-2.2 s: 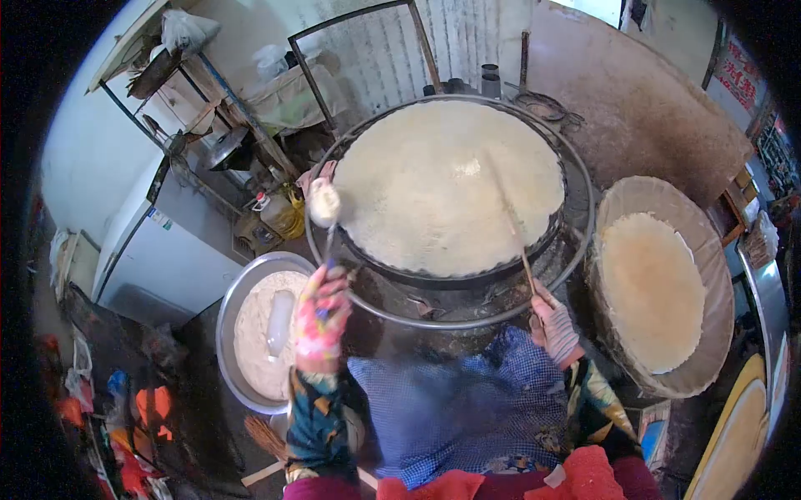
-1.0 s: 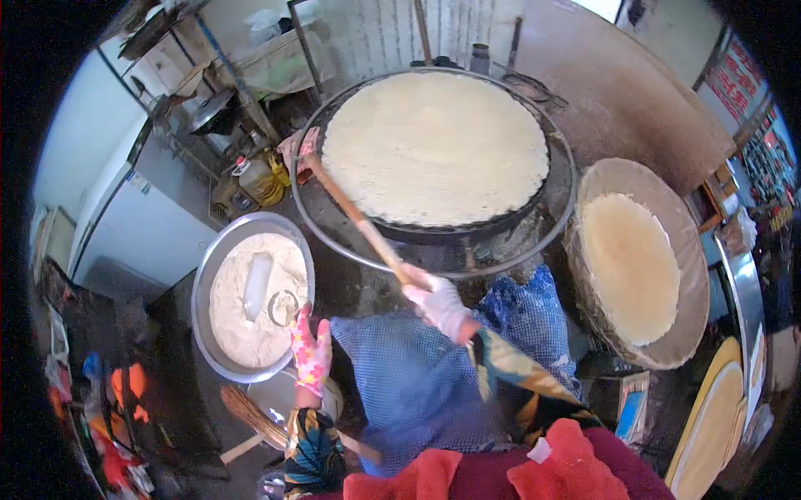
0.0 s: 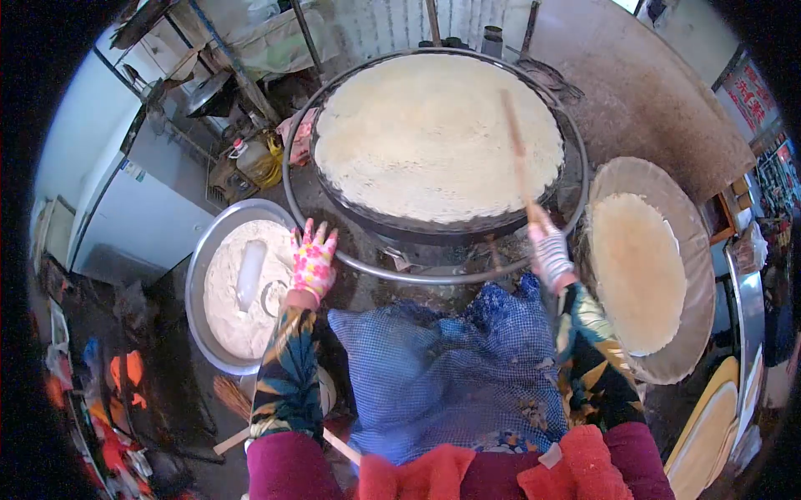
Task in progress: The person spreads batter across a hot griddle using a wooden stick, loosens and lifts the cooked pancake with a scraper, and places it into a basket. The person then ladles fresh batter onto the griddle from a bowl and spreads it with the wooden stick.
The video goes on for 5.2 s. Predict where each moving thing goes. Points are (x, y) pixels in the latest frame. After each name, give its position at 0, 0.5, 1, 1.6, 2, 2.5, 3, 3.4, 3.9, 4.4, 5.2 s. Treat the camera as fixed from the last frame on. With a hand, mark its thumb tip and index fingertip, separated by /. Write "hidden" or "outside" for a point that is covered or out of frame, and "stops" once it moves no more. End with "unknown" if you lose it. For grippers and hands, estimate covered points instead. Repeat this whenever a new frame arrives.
flat orange-brown wooden stick: (521, 160) (465, 178) (433, 212) (529, 141) (538, 105) (494, 233) (306, 242) (290, 470) hidden hidden hidden
long pale wooden stick: (340, 446) (340, 446) (340, 446) (340, 446) (340, 446) (340, 446) (340, 446) (340, 446) (429, 429) (518, 397) (481, 202)
left hand: (335, 264)/(339, 234) (432, 293)/(423, 278) (465, 294)/(460, 280) (347, 263)/(345, 258) (300, 218)/(304, 213) (359, 260)/(351, 262) (410, 431)/(405, 419) outside/(354, 496) unknown
right hand: (530, 229)/(528, 212) (512, 253)/(506, 232) (481, 289)/(473, 269) (569, 204)/(566, 187) (563, 156)/(561, 150) (519, 338)/(527, 303) (414, 333)/(416, 288) (386, 451)/(371, 432) unknown

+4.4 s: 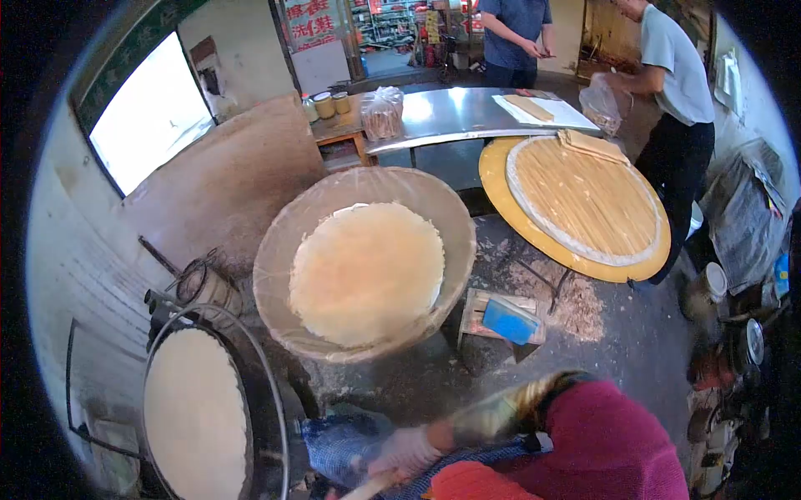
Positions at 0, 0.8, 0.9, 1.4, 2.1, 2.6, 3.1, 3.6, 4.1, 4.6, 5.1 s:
long pale wooden stick: (369, 487) (252, 434) (245, 455) (263, 457) (255, 499) (266, 399) outside (287, 391) (284, 466) (261, 400) (220, 421)
left hand: outside/(329, 492) (241, 439)/(217, 426) (231, 459)/(208, 447) (248, 474)/(206, 457) outside (251, 409)/(228, 387) outside (275, 401)/(248, 384) (272, 474)/(246, 473) (241, 430)/(203, 404) (202, 428)/(188, 424)
right hand: (403, 484)/(388, 481) (279, 456)/(277, 447) (268, 469)/(263, 460) (332, 484)/(309, 466) (280, 496)/(272, 492) (289, 455)/(292, 436) outside/(261, 498) (330, 422)/(329, 408) (321, 468)/(320, 467) (331, 464)/(320, 443) (225, 439)/(229, 438)

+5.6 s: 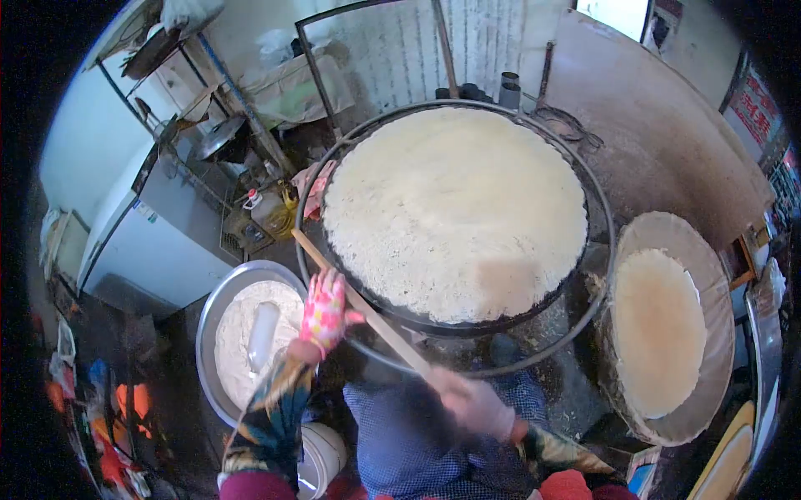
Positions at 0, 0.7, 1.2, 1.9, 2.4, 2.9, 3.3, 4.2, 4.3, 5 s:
long pale wooden stick: (364, 310) (471, 281) (414, 306) (556, 311) (422, 318) (557, 306) (441, 257) (529, 354) (500, 351) (545, 240)
left hand: (371, 315)/(345, 268) (467, 274)/(447, 244) (370, 358)/(361, 332) (553, 324)/(554, 266) (418, 315)/(396, 274) (553, 306)/(562, 246) (436, 252)/(418, 221) (525, 352)/(516, 307) (499, 354)/(485, 310) (390, 356)/(383, 350)
right hand: (447, 397)/(442, 370) (534, 365)/(518, 354) (469, 403)/(465, 376) (559, 444)/(568, 414) (491, 407)/(479, 386) (549, 426)/(556, 402) (489, 339)/(480, 324) (567, 452)/(554, 430) (558, 450)/(539, 430) (587, 321)/(588, 297)

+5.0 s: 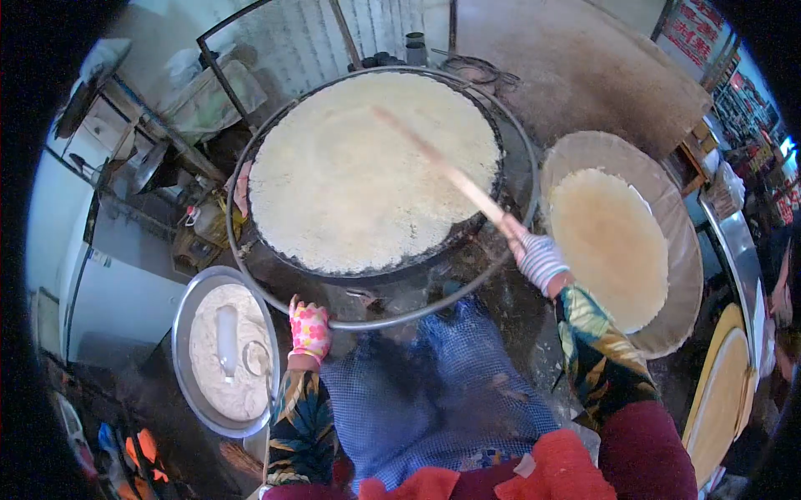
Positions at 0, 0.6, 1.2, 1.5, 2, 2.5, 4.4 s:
long pale wooden stick: (451, 172) (343, 268) (498, 240) (432, 222) (297, 282) (463, 167) hidden
round rotating griddle with metal ring: (378, 184) (373, 183) (374, 184) (374, 184) (374, 184) (371, 185) (361, 182)
left hand: (332, 319)/(324, 316) (388, 331)/(379, 321) (497, 253)/(489, 204) (427, 224)/(407, 193) (292, 304)/(261, 276) (393, 323)/(373, 327) unknown
right hand: (515, 242)/(510, 218) (419, 349)/(415, 324) (530, 338)/(523, 321) (493, 287)/(478, 282) (398, 334)/(387, 309) (507, 233)/(501, 231) unknown

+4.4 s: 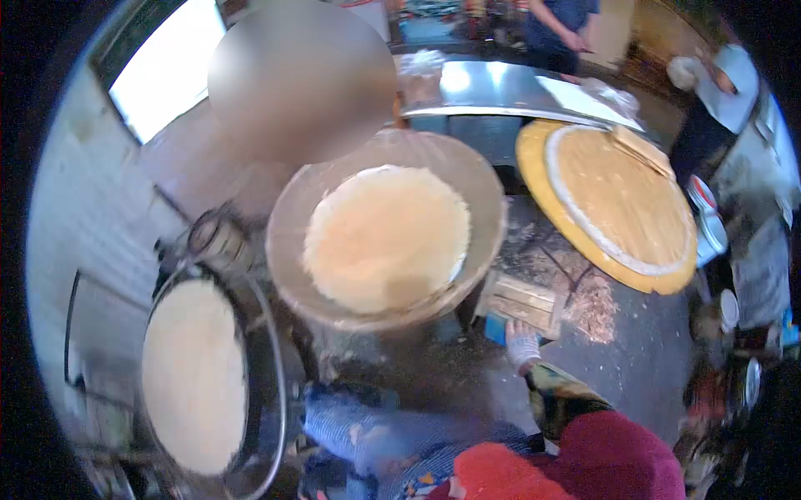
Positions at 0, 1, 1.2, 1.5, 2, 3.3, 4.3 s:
blue scraper: hidden (230, 442) (228, 444) (225, 443) (234, 441) (234, 433) (197, 460)
round rotating griddle with metal ring: (206, 379) (206, 379) (206, 379) (206, 379) (214, 391) (234, 385) (234, 385)

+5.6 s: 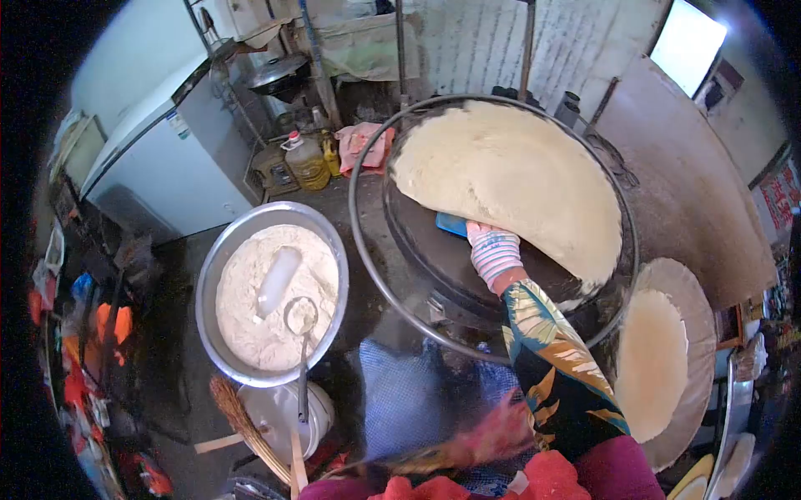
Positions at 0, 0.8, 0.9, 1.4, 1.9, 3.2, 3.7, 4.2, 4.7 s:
blue scraper: (453, 224) (459, 215) (459, 214) hidden hidden (600, 481) stops
large thin pancake: (513, 181) (535, 215) (533, 216) (525, 235) (546, 217) (522, 240) (533, 246) (597, 309) (654, 377)
left hand: (501, 420)/(503, 404) (440, 421)/(430, 396) (440, 420)/(429, 396) (431, 416)/(422, 396) (437, 421)/(428, 400) (465, 231)/(453, 198) (494, 258)/(466, 231) (492, 425)/(497, 393) (443, 440)/(438, 412)
right hand: (479, 232)/(476, 217) (475, 224)/(475, 221) (476, 224)/(475, 218) (483, 222)/(484, 212) (578, 287)/(581, 282) (578, 462)/(585, 455) (577, 345)/(551, 345) (649, 376)/(637, 370) (713, 316)/(719, 312)

